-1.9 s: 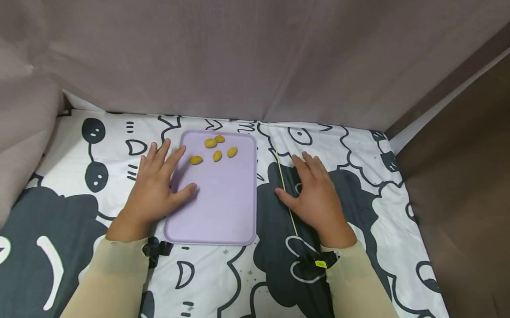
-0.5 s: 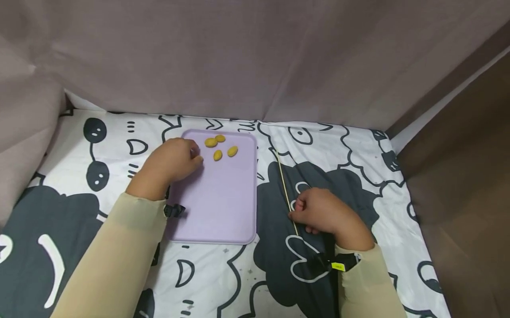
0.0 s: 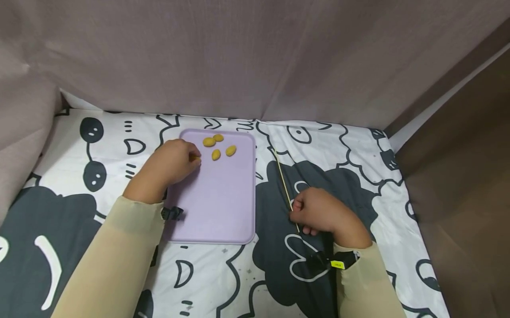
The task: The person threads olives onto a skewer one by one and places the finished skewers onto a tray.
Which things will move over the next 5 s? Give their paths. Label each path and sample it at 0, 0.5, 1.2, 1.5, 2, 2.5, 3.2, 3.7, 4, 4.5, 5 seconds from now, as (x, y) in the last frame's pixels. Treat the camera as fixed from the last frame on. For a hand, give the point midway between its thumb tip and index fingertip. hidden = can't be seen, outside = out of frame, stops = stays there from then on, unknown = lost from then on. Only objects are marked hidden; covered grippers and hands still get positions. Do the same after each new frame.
thin wooden skewer: (286, 191) (284, 169) (266, 145) (262, 150) (247, 161) (239, 165) stops
yellow-green olive: hidden (206, 156) (214, 150) (208, 148) (199, 145) (191, 140) (189, 140) (192, 141) (195, 142) (201, 145) (206, 147)
left hand: (209, 158) (218, 155) (224, 149) (217, 145) (208, 143) (198, 137) (197, 137) (200, 138) (202, 140) (209, 143) (214, 147)
right hand: (304, 216) (306, 202) (290, 181) (283, 184) stops

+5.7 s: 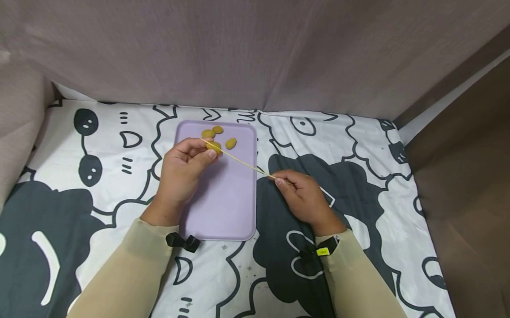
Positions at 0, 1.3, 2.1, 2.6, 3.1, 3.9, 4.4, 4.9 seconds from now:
yellow-green olive: (214, 148) (232, 158) (237, 161) (242, 165) (247, 169) (254, 174) (258, 178) (259, 179)
left hand: (222, 150) (238, 162) (244, 166) (248, 170) (252, 174) (262, 178) (266, 179) (267, 181)

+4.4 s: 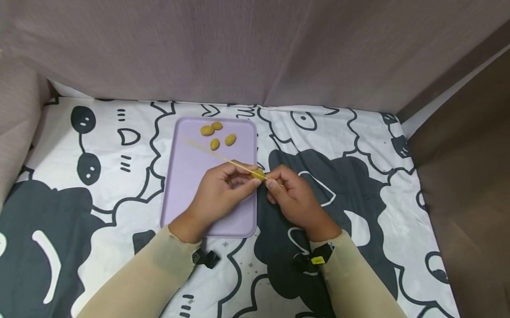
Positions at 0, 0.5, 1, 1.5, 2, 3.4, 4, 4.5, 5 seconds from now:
thin wooden skewer: (231, 163) (230, 161) (237, 159) (241, 156) (244, 145) (254, 146) (243, 156) (236, 159) (233, 158)
yellow-green olive: (258, 175) (259, 176) (259, 175) (259, 173) (267, 168) (275, 169) (270, 173) (266, 175) (265, 173)
yellow-green olive: (230, 140) (230, 140) (230, 140) (230, 140) hidden (228, 153) (211, 147) (185, 136) (178, 134)
left hand: (266, 176) (267, 178) (266, 178) (263, 171) (243, 136) (237, 151) (217, 144) (189, 133) (182, 130)
right hand: (276, 182) (277, 182) (275, 181) (275, 179) (285, 175) (293, 176) (288, 178) (284, 179) (282, 178)

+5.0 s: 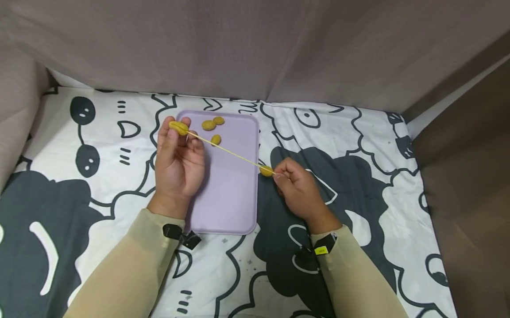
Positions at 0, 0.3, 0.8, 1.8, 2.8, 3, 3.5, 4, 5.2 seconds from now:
yellow-green olive: (178, 128) (180, 127) (191, 130) (207, 135) (223, 143) (225, 143) (231, 148) (236, 153) (244, 161)
left hand: (183, 125) (185, 125) (197, 128) (214, 136) (229, 146) (231, 147) (237, 152) (241, 157) (250, 165)

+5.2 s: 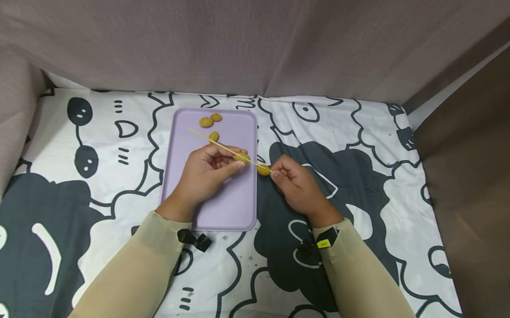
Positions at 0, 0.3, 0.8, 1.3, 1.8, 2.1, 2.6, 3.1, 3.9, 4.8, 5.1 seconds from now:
thin wooden skewer: (235, 154) (234, 154) (233, 155) (232, 156) (231, 156) (231, 155) (228, 150) (229, 146) (235, 137) stops
yellow-green olive: (242, 158) (244, 159) (246, 162) (248, 164) (248, 164) (247, 163) (243, 159) (243, 157) (249, 150) stops
yellow-green olive: (214, 137) (214, 137) (214, 137) (214, 137) (214, 137) (214, 137) (214, 137) (214, 137) (214, 137) (218, 137) (224, 138)
left hand: (248, 162) (251, 161) (255, 162) (257, 164) (257, 164) (256, 163) (252, 159) (251, 158) (221, 125) (227, 141) (236, 141)

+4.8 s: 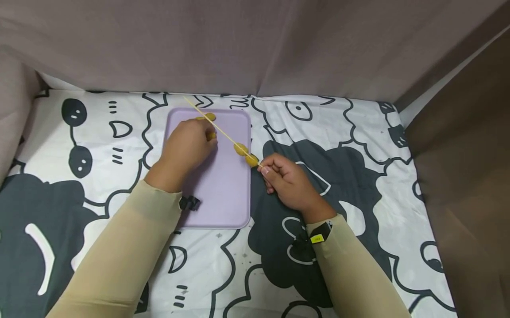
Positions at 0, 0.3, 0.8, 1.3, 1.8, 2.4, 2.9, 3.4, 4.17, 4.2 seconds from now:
thin wooden skewer: (228, 138) (228, 137) (227, 138) (225, 138) (221, 146) stops
yellow-green olive: (212, 136) (217, 137) (222, 143) (202, 132) (174, 118) (163, 116) (164, 116) (166, 117) (177, 119) (177, 119)
left hand: (220, 140) (229, 139) (233, 146) (210, 131) (181, 114) (169, 113) (170, 113) (174, 116) (185, 120) (186, 120)

